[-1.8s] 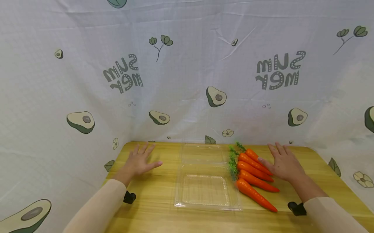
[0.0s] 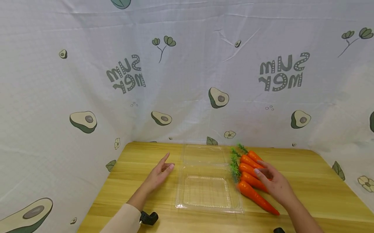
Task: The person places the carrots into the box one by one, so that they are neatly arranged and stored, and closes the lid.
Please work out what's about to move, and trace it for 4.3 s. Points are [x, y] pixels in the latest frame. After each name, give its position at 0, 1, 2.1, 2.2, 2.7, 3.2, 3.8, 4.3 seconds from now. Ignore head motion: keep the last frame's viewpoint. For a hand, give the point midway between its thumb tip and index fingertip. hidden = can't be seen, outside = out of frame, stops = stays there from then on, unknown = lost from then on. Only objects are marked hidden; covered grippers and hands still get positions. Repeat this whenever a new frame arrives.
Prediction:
orange carrot with green top: [257, 197] [254, 195] [255, 193] [256, 192] [262, 184] [252, 181] [238, 183] [228, 186]
left hand: [177, 160] [186, 165] [190, 168] stops
right hand: [264, 167] [255, 190] [257, 189] [258, 188] [265, 181] [253, 179] [239, 181] [229, 185]

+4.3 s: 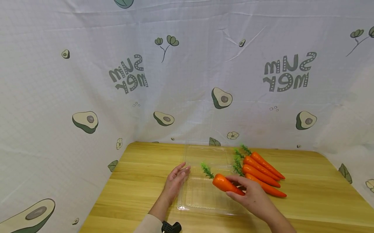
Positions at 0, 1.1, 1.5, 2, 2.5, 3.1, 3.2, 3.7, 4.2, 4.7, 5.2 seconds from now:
orange carrot with green top: [231, 188] [216, 197] [214, 201] [213, 203] stops
orange carrot with green top: [264, 186] [264, 186] [264, 186] [264, 186] [264, 186] [264, 186] [264, 186] [264, 186] [253, 177] [256, 179] [259, 171]
right hand: [232, 187] [215, 198] [213, 203] [212, 204] [213, 205] [227, 180] [235, 174] [264, 173] [263, 182] [263, 185] [270, 178]

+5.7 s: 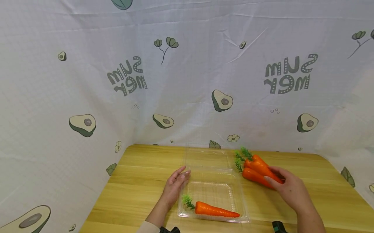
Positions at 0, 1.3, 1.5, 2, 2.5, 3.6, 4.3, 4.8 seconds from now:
orange carrot with green top: [268, 173] [237, 177] [231, 179] [220, 188] [216, 193] [213, 201] stops
right hand: [275, 171] [241, 179] [237, 181] [225, 190] [220, 195] [219, 203] [232, 187] [253, 177]

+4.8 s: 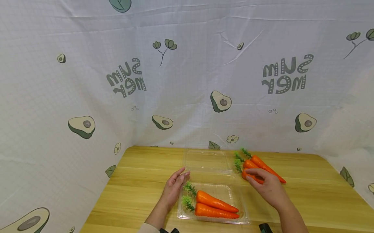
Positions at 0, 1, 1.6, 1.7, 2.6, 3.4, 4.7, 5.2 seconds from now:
orange carrot with green top: [258, 178] [259, 178] [259, 179] [258, 179] [261, 170] [245, 169] [224, 180] [217, 186]
right hand: [253, 177] [269, 176] [267, 180] [266, 181] [271, 170] [255, 174] [233, 184] [226, 190]

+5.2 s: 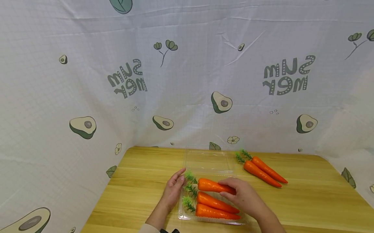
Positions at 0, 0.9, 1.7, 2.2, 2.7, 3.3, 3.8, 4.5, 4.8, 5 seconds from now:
orange carrot with green top: [261, 174] [261, 174] [261, 174] [261, 174] [261, 174] [257, 169] [258, 170] [257, 171] [255, 169] [253, 167]
right hand: [226, 192] [225, 196] [223, 196] [234, 182] [248, 175] [266, 168] [270, 173] [267, 176] [265, 174] [264, 172]

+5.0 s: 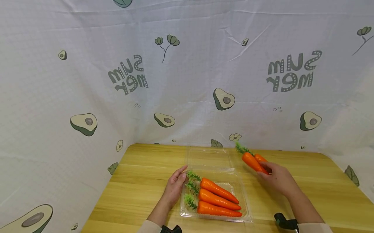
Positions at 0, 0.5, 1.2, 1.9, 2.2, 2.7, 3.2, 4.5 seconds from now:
orange carrot with green top: [257, 167] [252, 164] [240, 168] [228, 177] [225, 184] [220, 196] [219, 200] [219, 201]
right hand: [267, 170] [261, 169] [249, 173] [239, 183] [233, 189] [227, 199] [226, 205] [239, 188]

